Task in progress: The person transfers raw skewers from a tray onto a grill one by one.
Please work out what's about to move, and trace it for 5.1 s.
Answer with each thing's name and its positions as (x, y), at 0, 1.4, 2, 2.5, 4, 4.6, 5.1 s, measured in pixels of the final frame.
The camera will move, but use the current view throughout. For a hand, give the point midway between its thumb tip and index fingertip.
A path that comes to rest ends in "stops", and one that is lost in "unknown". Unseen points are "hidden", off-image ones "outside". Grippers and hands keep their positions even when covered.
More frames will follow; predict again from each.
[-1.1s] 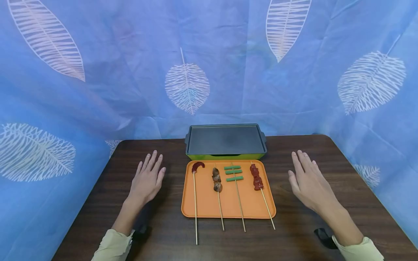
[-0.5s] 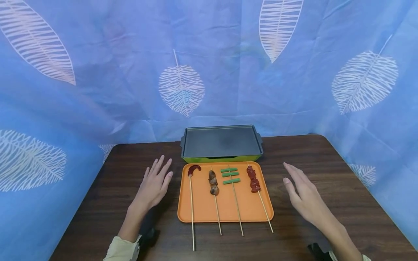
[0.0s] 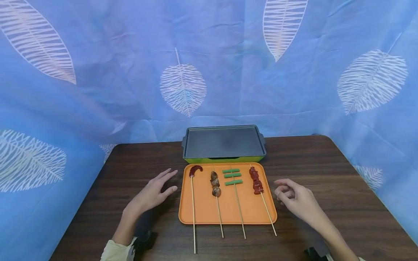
red meat skewer: (259, 191) (259, 191) (259, 191) (258, 191) (250, 188) (244, 174) (232, 162)
left hand: (181, 179) (189, 189) stops
right hand: (279, 187) (268, 203) (267, 203) (266, 200) (263, 202) (255, 188) (242, 177)

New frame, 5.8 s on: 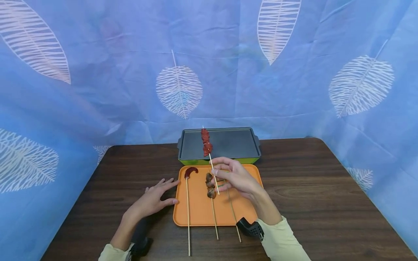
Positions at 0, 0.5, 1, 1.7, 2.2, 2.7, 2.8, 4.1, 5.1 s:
red meat skewer: (209, 153) (206, 154) (200, 153) (194, 148) stops
right hand: (215, 167) (213, 166) (207, 166) (198, 160) (197, 161) (197, 161) (198, 161) (209, 170) (238, 192)

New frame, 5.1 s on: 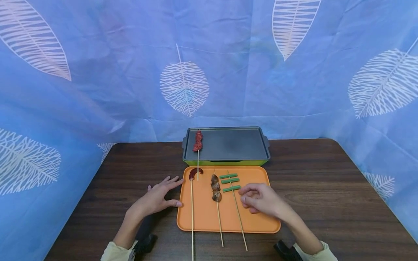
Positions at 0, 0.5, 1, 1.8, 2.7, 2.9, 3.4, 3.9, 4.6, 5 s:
green vegetable skewer: (233, 191) (230, 192) (230, 192) (230, 185) (226, 175) (225, 167) (219, 151) (217, 146) stops
right hand: (245, 197) (240, 206) (237, 206) (239, 204) (237, 193) (234, 185) (227, 171) (224, 165) (221, 162) (220, 162)

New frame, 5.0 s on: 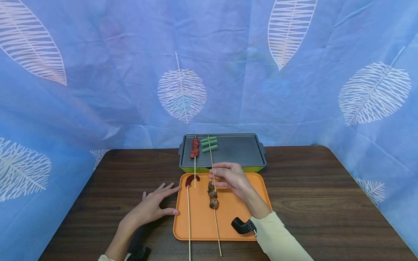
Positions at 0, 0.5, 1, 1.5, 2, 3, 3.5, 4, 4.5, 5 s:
brown mushroom skewer: (214, 205) (214, 205) (214, 205) (214, 205) (214, 205) (216, 205) (217, 204) (217, 204) (220, 200) (229, 202)
right hand: (217, 168) (218, 170) (225, 172) (229, 196) (225, 217) (222, 223) (224, 222) (225, 220) (228, 218) (238, 220)

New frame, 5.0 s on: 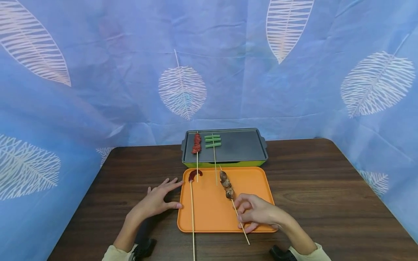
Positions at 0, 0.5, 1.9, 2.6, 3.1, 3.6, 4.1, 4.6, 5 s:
brown mushroom skewer: (231, 196) (239, 191) (236, 154) (232, 151) stops
right hand: (240, 213) (249, 210) (244, 168) (240, 164) (239, 164) (240, 163) (251, 164) (256, 167) (250, 175)

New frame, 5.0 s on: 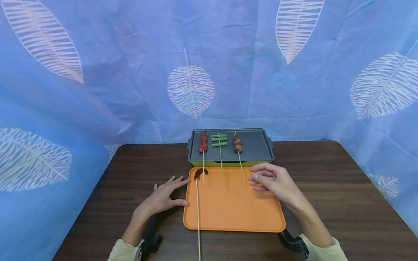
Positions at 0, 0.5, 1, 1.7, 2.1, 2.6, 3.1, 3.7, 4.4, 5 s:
curved dark red sausage skewer: (198, 207) (198, 207) (198, 207) (198, 207) (198, 207) (200, 205) (200, 205) (196, 200) (201, 193) (212, 181)
right hand: (256, 175) (239, 193) (222, 203) (213, 207) (208, 209) (206, 209) (205, 209) (202, 210) (208, 202) (219, 191)

